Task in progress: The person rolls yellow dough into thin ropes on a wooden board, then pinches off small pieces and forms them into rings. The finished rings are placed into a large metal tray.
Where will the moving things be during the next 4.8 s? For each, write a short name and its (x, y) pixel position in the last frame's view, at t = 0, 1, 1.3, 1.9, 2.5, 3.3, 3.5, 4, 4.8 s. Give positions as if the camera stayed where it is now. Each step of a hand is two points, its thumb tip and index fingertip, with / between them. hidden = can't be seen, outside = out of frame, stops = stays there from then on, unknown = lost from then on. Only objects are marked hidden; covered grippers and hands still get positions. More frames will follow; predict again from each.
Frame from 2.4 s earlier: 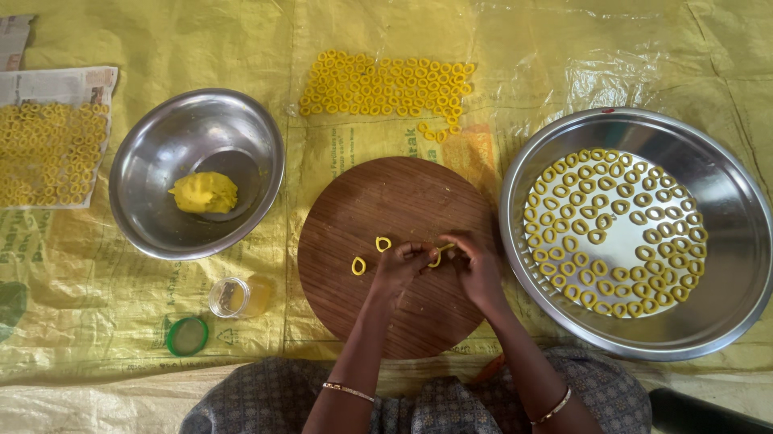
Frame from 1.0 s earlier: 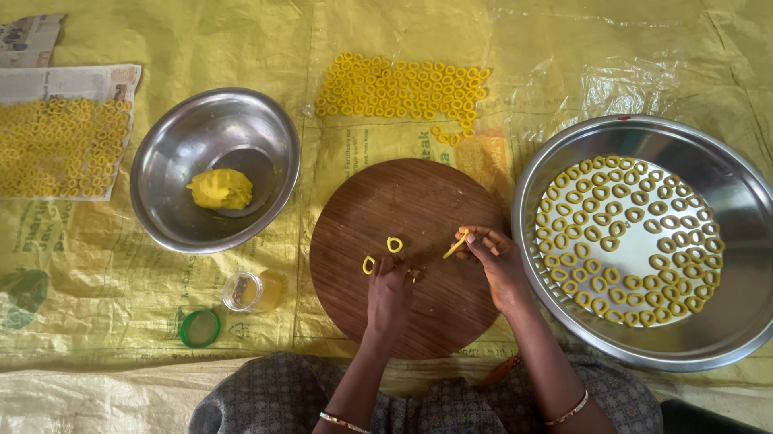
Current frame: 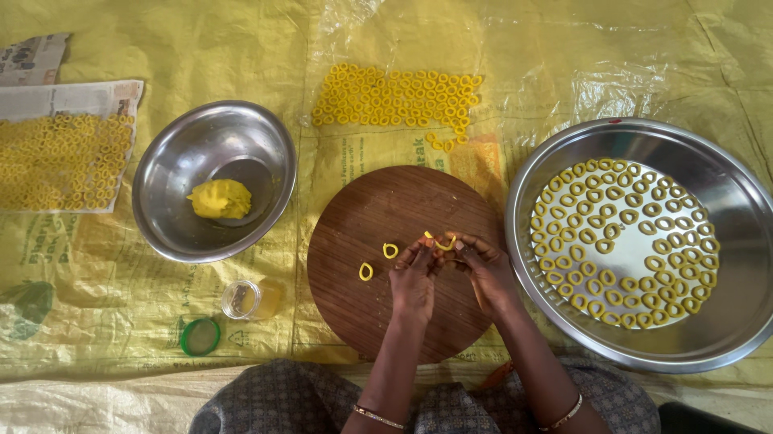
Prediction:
yellow dough strip formed into a ring: (442, 245) (442, 251) (443, 254) (437, 249) (438, 250) (434, 252) (435, 251) (435, 260) (444, 248)
left hand: (427, 245)/(428, 241) (438, 246)/(440, 242) (441, 248)/(442, 245) (434, 241)/(437, 246) (434, 246)/(433, 241) (432, 247)/(431, 241) (426, 242)/(430, 245) (424, 257)/(420, 245) (357, 270)/(363, 256)
right hand: (458, 245)/(451, 236) (451, 249)/(448, 244) (449, 251)/(446, 246) (448, 251)/(442, 245) (450, 250)/(444, 245) (450, 250)/(442, 247) (449, 249)/(439, 247) (434, 260)/(435, 254) (447, 252)/(447, 249)

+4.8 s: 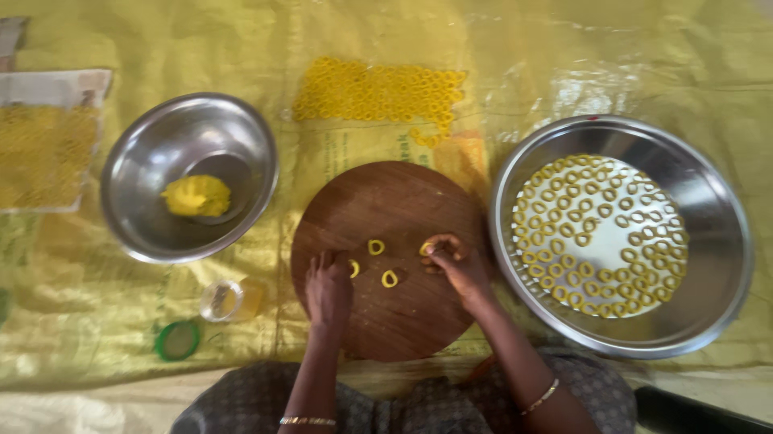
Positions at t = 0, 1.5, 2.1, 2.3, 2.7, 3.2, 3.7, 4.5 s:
large round steel tray: (621, 236) (594, 246) (541, 245) (541, 245) (540, 246) (541, 244) (551, 240) (553, 250)
yellow dough ring: (389, 278) (389, 278) (389, 278) (389, 278) (389, 278) (389, 278) (457, 269) (564, 253)
yellow dough strip formed into a ring: (426, 248) (558, 225) (555, 241) (551, 237) (544, 240) (498, 254) stops
left hand: (340, 271)/(345, 256) (489, 289)/(494, 283) (456, 286)/(459, 287) (457, 285)/(460, 290) (457, 286)/(458, 295) (462, 289)/(462, 282) (470, 290)/(455, 267) (473, 288)/(477, 293)
right hand: (430, 252)/(430, 248) (555, 231)/(551, 223) (550, 236)/(555, 231) (551, 234)/(559, 232) (562, 232)/(560, 227) (423, 277)/(412, 269) (406, 282)/(398, 272) (569, 252)/(575, 247)

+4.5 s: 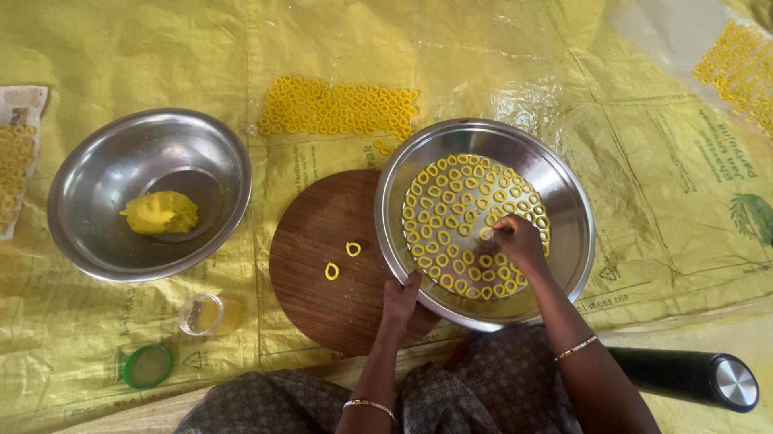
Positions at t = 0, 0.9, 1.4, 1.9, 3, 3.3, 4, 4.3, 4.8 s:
yellow dough ring: (353, 248) (353, 248) (353, 248) (350, 251) (484, 227) (481, 237) hidden hidden hidden
yellow dough ring: (487, 233) (466, 226) stops
right hand: (491, 230)/(494, 226) (506, 228)/(505, 224) (427, 237)/(419, 231) (359, 244)/(342, 240) (488, 229)/(486, 221) (484, 237)/(482, 232) (431, 239)/(420, 233) (332, 263)/(335, 261) (331, 263)/(330, 256)

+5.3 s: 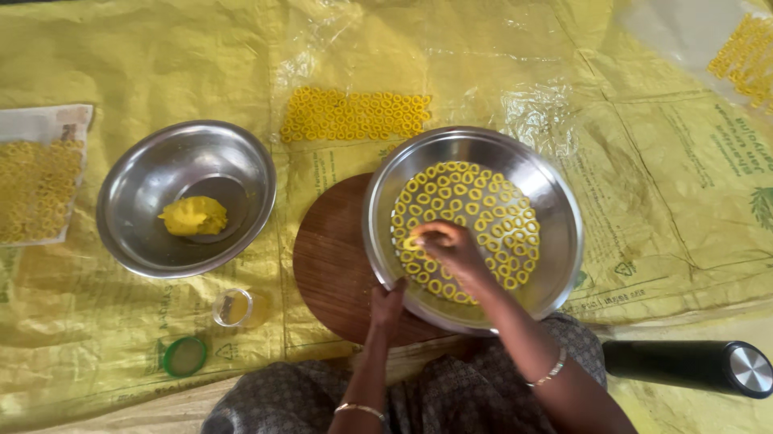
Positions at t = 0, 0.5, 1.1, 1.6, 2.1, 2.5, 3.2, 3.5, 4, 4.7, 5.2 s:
large round steel tray: (473, 231) (403, 259) stops
yellow dough ring: (412, 242) (448, 268) (436, 277) (456, 254) (421, 261) (408, 260) hidden hidden hidden hidden hidden
left hand: (404, 281)/(406, 279) (330, 317)/(331, 319) (375, 360)/(399, 324) (429, 361)/(442, 330) (316, 269)/(291, 249) (306, 278)/(290, 245) (312, 294)/(297, 279) (301, 289)/(298, 277) (308, 271)/(286, 267) (311, 266)/(292, 244) (310, 265)/(290, 244)
right hand: (418, 243)/(415, 235) (458, 264)/(453, 257) (442, 269)/(432, 267) (456, 253)/(455, 237) (421, 258)/(415, 249) (410, 261)/(402, 251) (426, 261)/(408, 248) (423, 260)/(409, 248) (410, 246)/(394, 233) (419, 207)/(399, 183) (410, 199)/(391, 181)

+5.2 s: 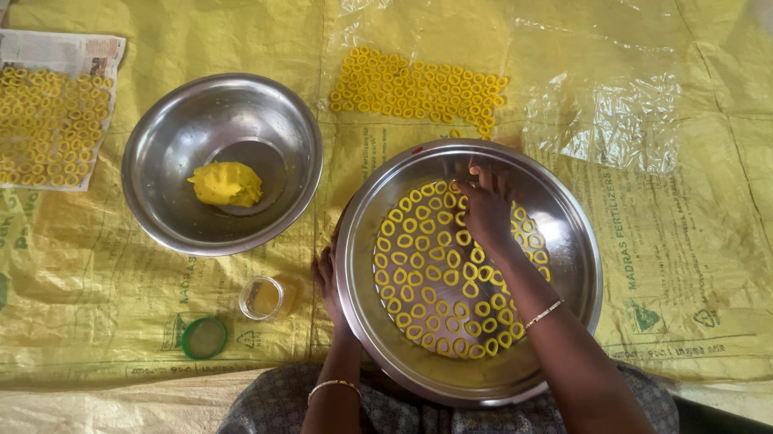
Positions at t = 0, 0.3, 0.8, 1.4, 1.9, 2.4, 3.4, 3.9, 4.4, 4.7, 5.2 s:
right hand: (474, 209)/(456, 186) (469, 200)/(456, 183) (463, 196)/(453, 181) (481, 202)/(470, 188) (477, 195)/(466, 185) (499, 201)/(488, 189) (483, 195)/(471, 184) (441, 199)/(424, 187) (447, 196)/(430, 184) (436, 202)/(417, 192) (434, 199)/(416, 189)

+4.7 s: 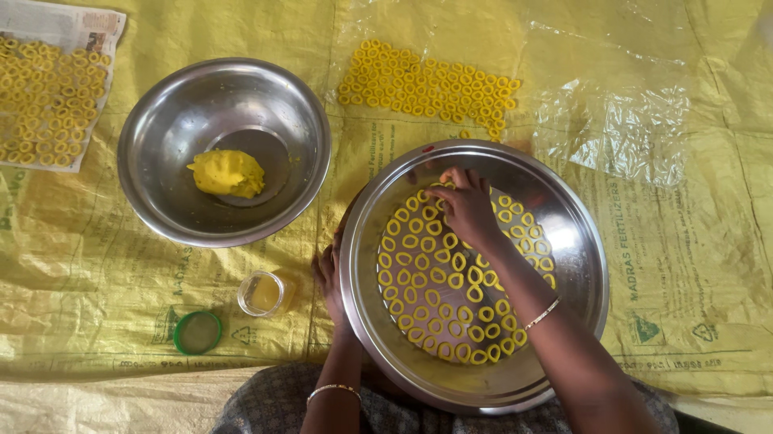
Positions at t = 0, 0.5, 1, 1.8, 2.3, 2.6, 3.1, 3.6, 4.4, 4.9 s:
right hand: (449, 204)/(431, 193) (447, 201)/(429, 190) (430, 210)/(413, 203) (421, 222)/(403, 214) (423, 216)/(406, 209) (417, 223)/(399, 216) (416, 222)/(399, 216) (402, 245)/(387, 240) (401, 239)/(390, 227) (399, 243)/(392, 229)

